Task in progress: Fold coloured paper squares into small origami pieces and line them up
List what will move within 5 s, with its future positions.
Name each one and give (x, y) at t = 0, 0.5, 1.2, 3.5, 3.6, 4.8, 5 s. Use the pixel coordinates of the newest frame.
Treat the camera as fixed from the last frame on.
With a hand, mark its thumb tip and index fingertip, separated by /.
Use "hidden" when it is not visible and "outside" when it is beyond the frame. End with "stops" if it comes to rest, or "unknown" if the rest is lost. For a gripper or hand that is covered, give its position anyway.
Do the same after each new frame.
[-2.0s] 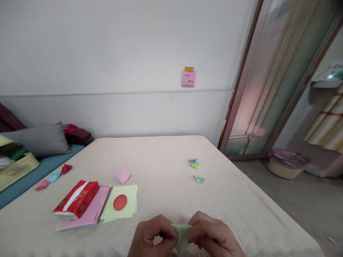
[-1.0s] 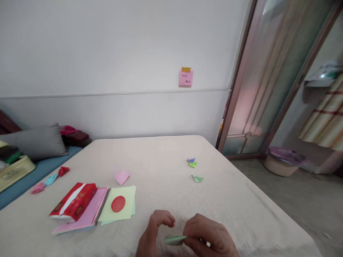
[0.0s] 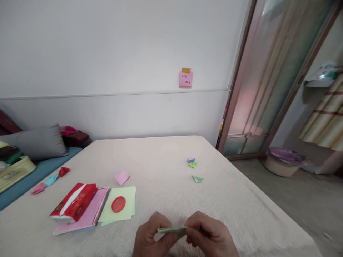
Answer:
light green origami paper: (173, 230) (171, 223) (176, 221) (172, 225) (173, 226) (175, 232) (177, 226)
left hand: (178, 232)/(170, 241) (171, 221)/(166, 229) (172, 227)/(168, 217) (169, 228)/(171, 220) (169, 229)/(171, 220) (174, 223)/(172, 227) (172, 215)/(170, 216)
right hand: (185, 228)/(187, 239) (183, 224)/(191, 237) (189, 230)/(185, 224) unknown

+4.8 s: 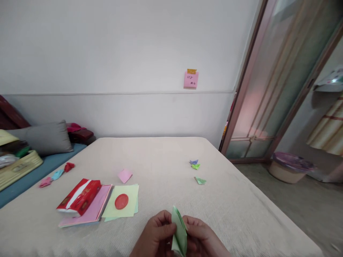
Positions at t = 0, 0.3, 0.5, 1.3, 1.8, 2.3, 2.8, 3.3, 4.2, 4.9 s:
light green origami paper: (179, 231) (181, 226) (181, 222) (179, 222) (180, 221) (182, 225) (178, 219) (181, 218) (178, 217) (181, 217)
left hand: (179, 222)/(176, 226) (176, 214)/(174, 215) (177, 224)/(172, 209) (177, 230)/(171, 218) (179, 237)/(173, 221) (179, 239)/(176, 211) (173, 217)/(171, 208) (175, 216)/(174, 213) (176, 218)/(168, 214) (175, 222)/(175, 214)
right hand: (181, 222)/(185, 231) (186, 216)/(188, 225) (187, 215)/(189, 222) (184, 216)/(187, 225) (188, 220)/(192, 229) unknown

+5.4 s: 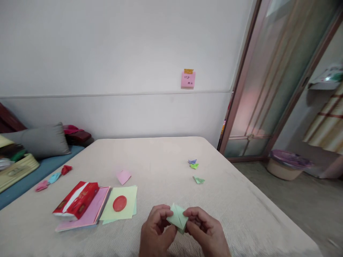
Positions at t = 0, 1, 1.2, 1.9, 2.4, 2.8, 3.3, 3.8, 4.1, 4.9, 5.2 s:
light green origami paper: (178, 218) (182, 237) (173, 220) (180, 228) (180, 223) (181, 222) (178, 219) (179, 219) (179, 221) (179, 221) (184, 224)
left hand: (174, 225)/(173, 216) (181, 244)/(178, 224) (175, 223)/(170, 213) (180, 230)/(178, 228) (176, 223)/(177, 223) (174, 229)/(177, 232) (174, 228)/(174, 228) (175, 228)/(174, 225) (176, 227)/(168, 213) (169, 217)/(168, 207) (176, 222)/(169, 207)
right hand: (185, 221)/(185, 217) (181, 224)/(190, 223) (179, 220)/(180, 223) (183, 226)/(180, 224) (183, 227)/(182, 222) (186, 228)/(188, 232) (181, 225)/(187, 221) (185, 223)/(186, 220) (185, 226)/(192, 225) (184, 223)/(192, 215) (182, 224)/(191, 217)

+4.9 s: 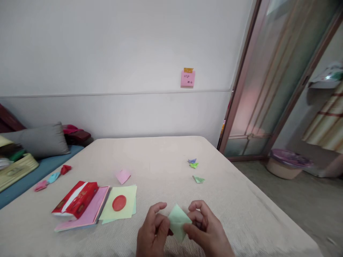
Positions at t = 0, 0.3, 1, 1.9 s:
light green origami paper: (178, 221) (183, 224) (180, 215) (171, 217)
left hand: (168, 216)/(167, 206) (175, 222)/(169, 207) (174, 228)/(182, 222) (173, 218)/(168, 222)
right hand: (183, 223)/(191, 214) (181, 223)/(190, 216) (184, 219)/(196, 219) (177, 219)/(177, 218)

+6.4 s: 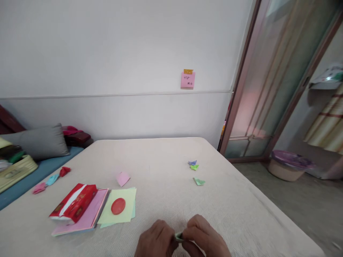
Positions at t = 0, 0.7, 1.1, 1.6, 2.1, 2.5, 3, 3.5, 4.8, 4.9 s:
light green origami paper: (179, 236) (177, 242) (179, 233) (176, 228) (176, 225) (175, 224) (176, 224) (179, 243) (174, 230) (175, 236)
left hand: (175, 234)/(172, 246) (174, 235)/(171, 238) (180, 247)/(173, 224) (178, 226)/(176, 222) (178, 222)/(177, 224) (175, 221)/(176, 225) (174, 222)/(174, 230) (176, 236)/(171, 220) (181, 238)/(175, 233) (180, 234)/(175, 235)
right hand: (184, 236)/(183, 245) (182, 239)/(181, 241) (182, 227)/(185, 232) (178, 220)/(181, 220) (175, 227)/(177, 221) (176, 225)/(175, 223) (174, 227)/(174, 215) (182, 245)/(179, 236) (180, 233)/(184, 233) (179, 234)/(183, 235)

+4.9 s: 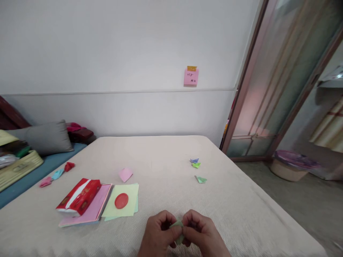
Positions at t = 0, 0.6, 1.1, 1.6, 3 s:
light green origami paper: (178, 230) (179, 230) (181, 228) (180, 223) (182, 222)
left hand: (183, 229)/(177, 229) (180, 230)/(175, 230) (179, 229)/(178, 229) (182, 229)/(176, 226) (176, 227)/(184, 228)
right hand: (182, 228)/(186, 229) (181, 235)/(184, 230) (186, 234)/(186, 234) (183, 229)/(187, 229) (186, 217)/(193, 223)

